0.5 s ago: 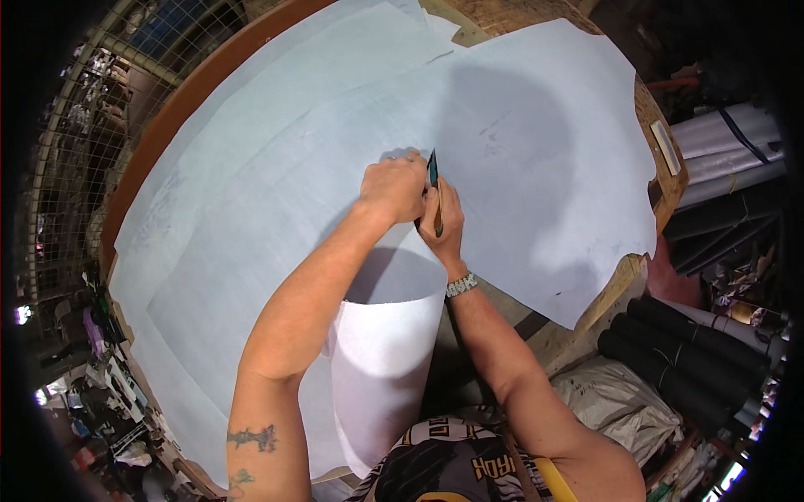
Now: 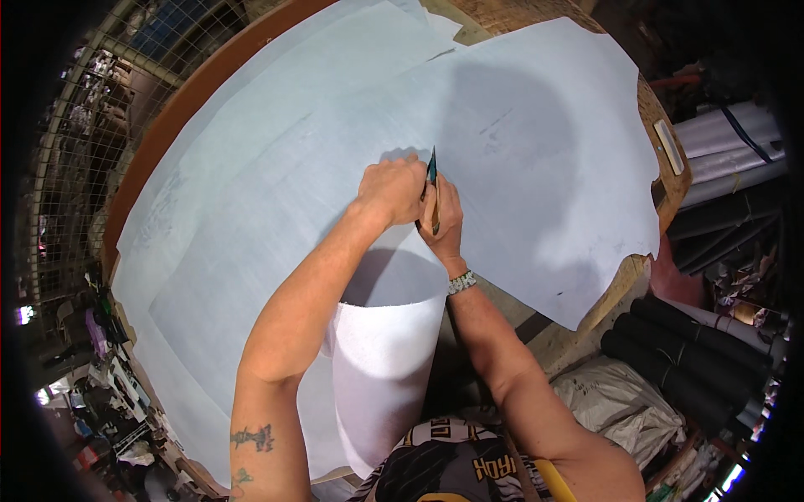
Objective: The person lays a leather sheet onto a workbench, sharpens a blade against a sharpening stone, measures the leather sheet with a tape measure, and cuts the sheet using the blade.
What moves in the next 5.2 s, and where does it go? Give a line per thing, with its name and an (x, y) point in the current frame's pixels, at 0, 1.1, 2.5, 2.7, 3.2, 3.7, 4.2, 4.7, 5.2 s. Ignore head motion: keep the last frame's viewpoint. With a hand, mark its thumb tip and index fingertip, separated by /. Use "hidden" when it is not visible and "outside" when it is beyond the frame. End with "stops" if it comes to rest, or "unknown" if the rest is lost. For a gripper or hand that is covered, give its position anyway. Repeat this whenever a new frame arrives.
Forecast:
teal and brown cutting blade: (433, 187) (433, 119) (435, 119) (437, 113) (433, 112) (429, 114) (423, 103) (417, 92) (406, 82)
large pale blue-grey leather sheet: (392, 232) (393, 202) (417, 191) (422, 186) (413, 180) (411, 183) (411, 182) (409, 176) (406, 170)
left hand: (411, 195)/(410, 179) (392, 200)/(405, 169) (403, 125)/(404, 116) (407, 122)/(407, 114) (392, 116)/(390, 110) (395, 115)/(397, 109) (401, 105)/(398, 101) (395, 92)/(393, 91) (380, 78)/(380, 76)
right hand: (427, 189)/(432, 171) (430, 122)/(427, 108) (434, 117)/(427, 108) (433, 111)/(428, 99) (431, 111)/(424, 102) (424, 112)/(419, 102) (418, 102)/(414, 92) (411, 90)/(409, 79) (401, 79)/(396, 69)

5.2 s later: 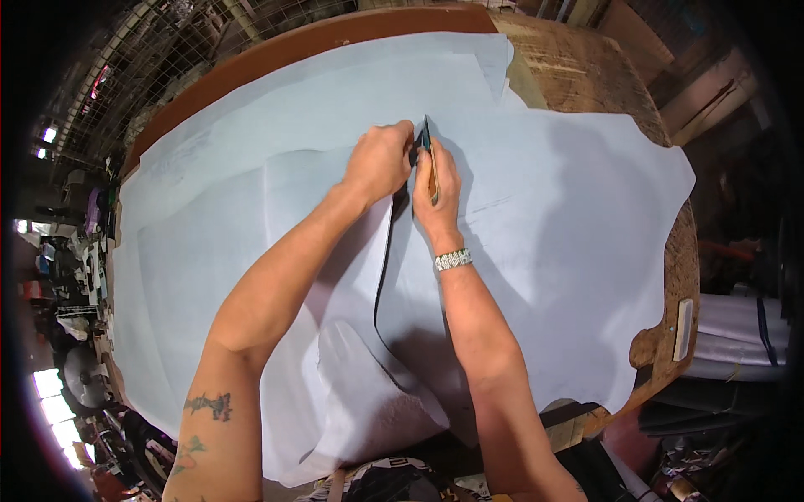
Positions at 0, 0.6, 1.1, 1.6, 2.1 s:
teal and brown cutting blade: (430, 158) (614, 162) hidden hidden hidden
large pale blue-grey leather sheet: (383, 251) (374, 263) (407, 314) (427, 338) (445, 310)
left hand: (406, 143)/(406, 141) (387, 187)/(392, 151) (444, 440)/(424, 423) (491, 429)/(470, 415) (483, 423)/(467, 407)
right hand: (425, 154)/(428, 139) (642, 159)/(629, 116) (684, 342)/(684, 343) (653, 233)/(652, 245) (655, 188)/(654, 193)

